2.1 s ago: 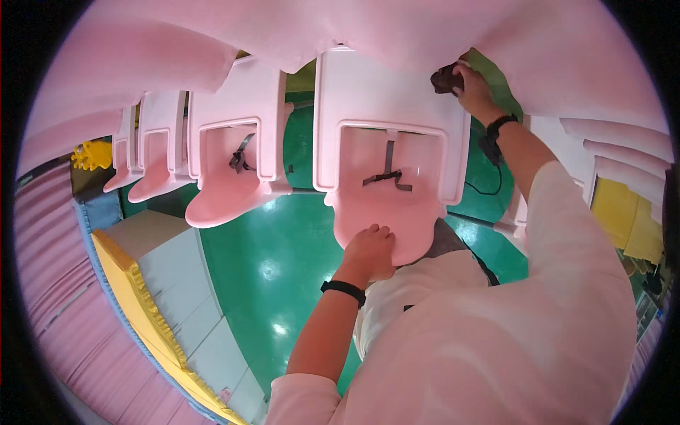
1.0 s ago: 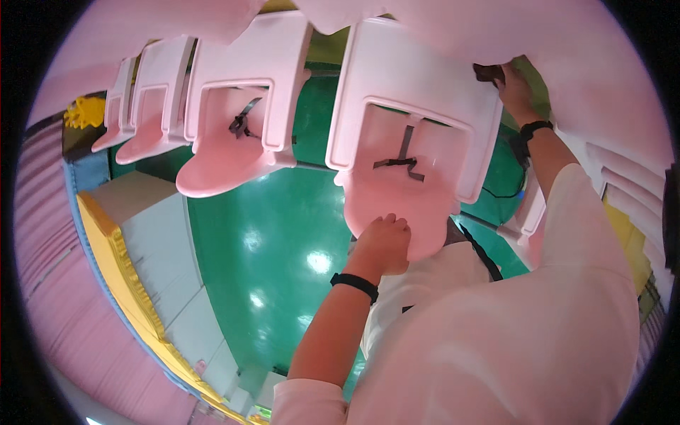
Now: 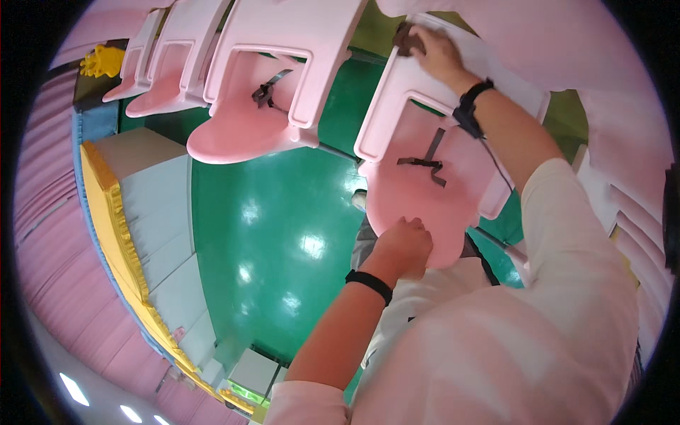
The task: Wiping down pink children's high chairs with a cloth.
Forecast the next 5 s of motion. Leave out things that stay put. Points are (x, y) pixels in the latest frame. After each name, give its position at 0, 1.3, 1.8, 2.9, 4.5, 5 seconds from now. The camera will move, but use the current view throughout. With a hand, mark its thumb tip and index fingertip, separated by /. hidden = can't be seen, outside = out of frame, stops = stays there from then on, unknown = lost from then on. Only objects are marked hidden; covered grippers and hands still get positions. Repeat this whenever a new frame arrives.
dark brown cloth: (407, 39) (409, 79) (454, 34) (484, 55) (522, 101) (447, 89)
right hand: (414, 46)/(412, 31) (422, 77)/(416, 62) (448, 51)/(447, 36) (482, 74)/(482, 60) (521, 106)/(530, 99) (456, 100)/(461, 85)

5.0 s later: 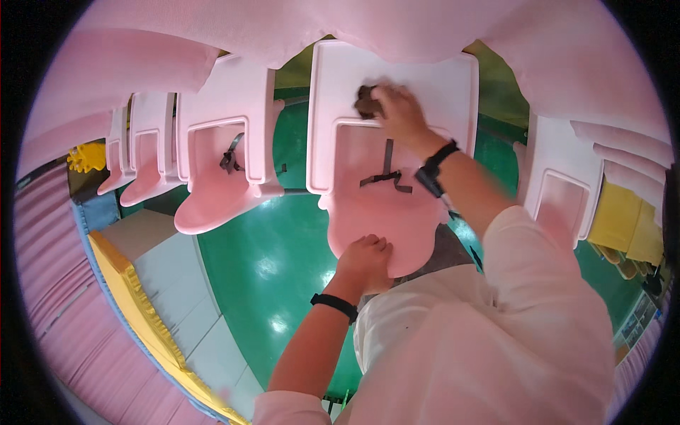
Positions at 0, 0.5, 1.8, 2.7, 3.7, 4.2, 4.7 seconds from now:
dark brown cloth: (368, 102) (412, 116) (325, 99) (311, 192) (311, 176) (332, 119) (364, 115)
right hand: (382, 109)/(378, 93) (422, 125)/(419, 108) (339, 102)/(330, 91) (321, 191)/(314, 185) (326, 173)/(314, 171) (346, 122)/(336, 111) (377, 118)/(365, 103)

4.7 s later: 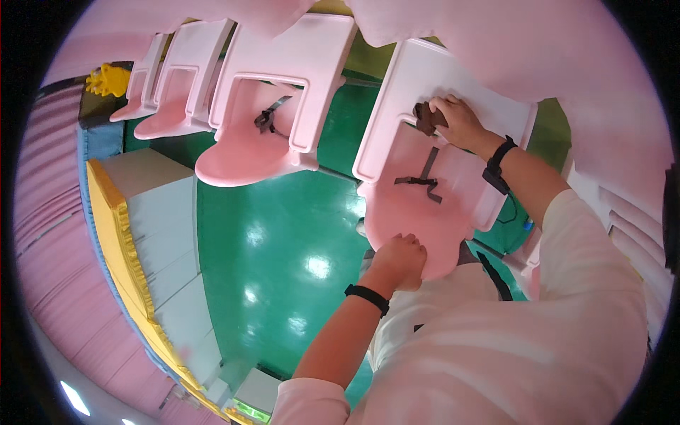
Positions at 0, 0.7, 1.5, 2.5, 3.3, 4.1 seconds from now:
dark brown cloth: (427, 118) (411, 49) (367, 138) (494, 155) (447, 243) (322, 143)
left hand: (413, 273)/(412, 259) (413, 278)/(413, 261) (408, 274)/(412, 254) (407, 272)/(409, 251) (324, 250)/(330, 240) (231, 175)/(227, 152)
right hand: (437, 125)/(433, 108) (417, 52)/(419, 46) (376, 145)/(373, 134) (501, 154)/(506, 139) (454, 247)/(471, 236) (318, 147)/(332, 129)

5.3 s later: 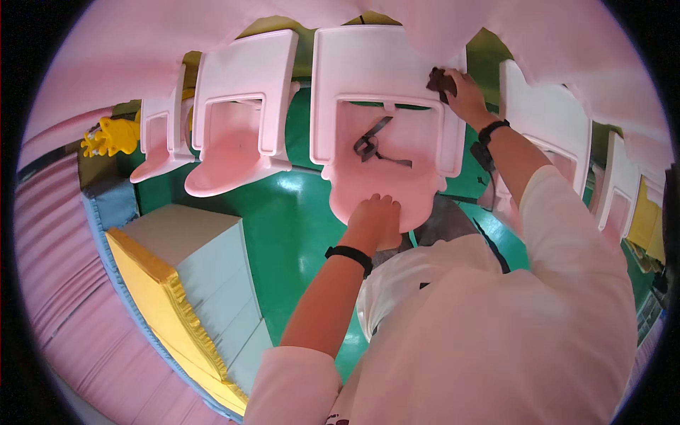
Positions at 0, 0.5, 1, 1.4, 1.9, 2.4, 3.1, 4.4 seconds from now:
dark brown cloth: (441, 83) (438, 166) (442, 73) (440, 134) (444, 133) (449, 67) hidden (318, 132)
left hand: (390, 231)/(390, 213) (389, 233)/(389, 215) (391, 234)/(391, 215) (390, 235)/(389, 217) (392, 232)/(393, 218) (396, 232)/(396, 222) (399, 235)/(398, 222) (402, 233)/(403, 224)
right hand: (447, 92)/(444, 74) (447, 177)/(445, 158) (453, 79)/(446, 61) (447, 146)/(447, 122) (455, 147)/(449, 127) (454, 70)/(459, 54) (448, 50)/(452, 34) (330, 136)/(321, 129)

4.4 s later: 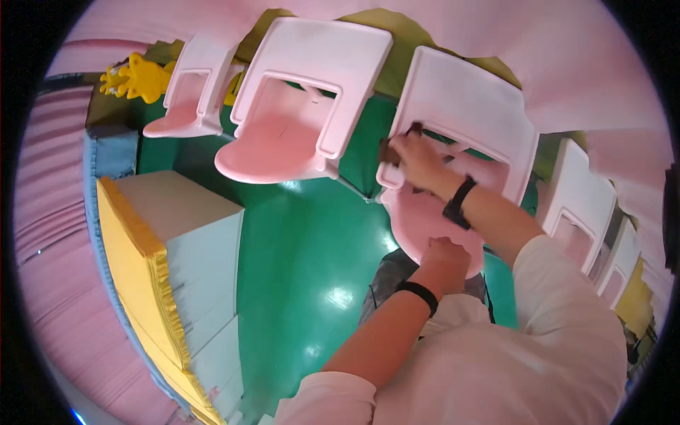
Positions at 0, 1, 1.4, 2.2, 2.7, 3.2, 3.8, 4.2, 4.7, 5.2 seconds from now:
dark brown cloth: (393, 149) (407, 104) (387, 175) (424, 59) (518, 106) (429, 60) (450, 67) (479, 94) (475, 112) (486, 128)
right hand: (404, 158)/(398, 147) (411, 109)/(409, 100) (393, 184)/(385, 173) (439, 63)/(428, 47) (523, 108)/(526, 94) (432, 74)/(428, 60) (452, 74)/(446, 61) (476, 108)/(470, 90) (482, 122)/(474, 101) (490, 138)/(485, 117)

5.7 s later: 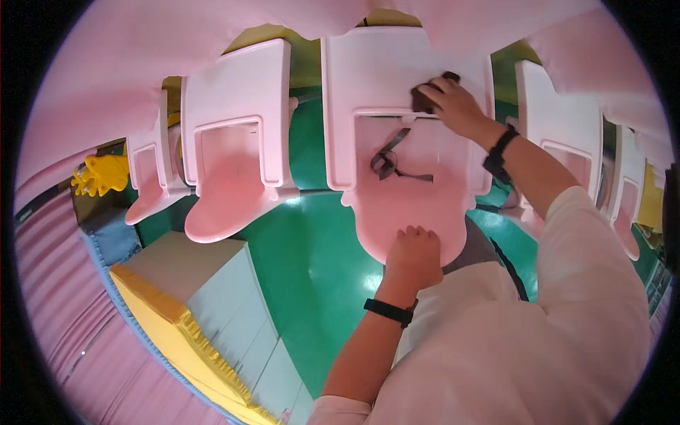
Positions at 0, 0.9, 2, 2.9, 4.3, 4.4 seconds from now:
dark brown cloth: (427, 96) (466, 50) (469, 37) (321, 41) (459, 96) (477, 96)
right hand: (430, 106)/(416, 87) (476, 58)/(470, 37) (472, 43)/(477, 33) (334, 50)/(324, 32) (470, 113)/(455, 97) (487, 115)/(471, 97)

